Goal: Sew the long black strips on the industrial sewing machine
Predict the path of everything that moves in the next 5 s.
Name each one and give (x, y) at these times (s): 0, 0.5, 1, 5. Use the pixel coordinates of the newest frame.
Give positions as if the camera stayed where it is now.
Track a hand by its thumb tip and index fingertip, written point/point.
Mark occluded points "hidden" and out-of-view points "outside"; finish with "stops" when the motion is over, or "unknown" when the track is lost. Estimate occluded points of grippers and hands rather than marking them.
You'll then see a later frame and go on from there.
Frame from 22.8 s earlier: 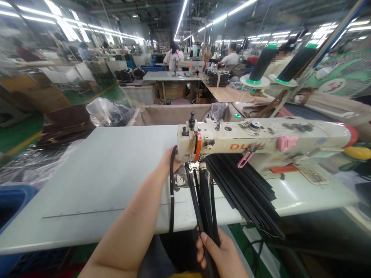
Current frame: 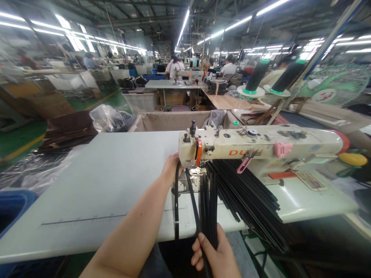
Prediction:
left hand: (184, 162)/(188, 155) (182, 163)/(186, 161) (184, 178)/(185, 157) unknown
right hand: (197, 226)/(201, 232) (199, 225)/(202, 231) (200, 229)/(202, 234) (196, 214)/(201, 221)

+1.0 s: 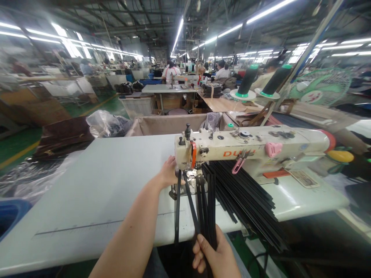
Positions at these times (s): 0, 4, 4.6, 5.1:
bunch of long black strips: (207, 213) (202, 213) (212, 215) (229, 197)
right hand: (197, 231)/(200, 236) (193, 215)/(199, 223) (205, 229)/(208, 237) (239, 198)/(237, 189)

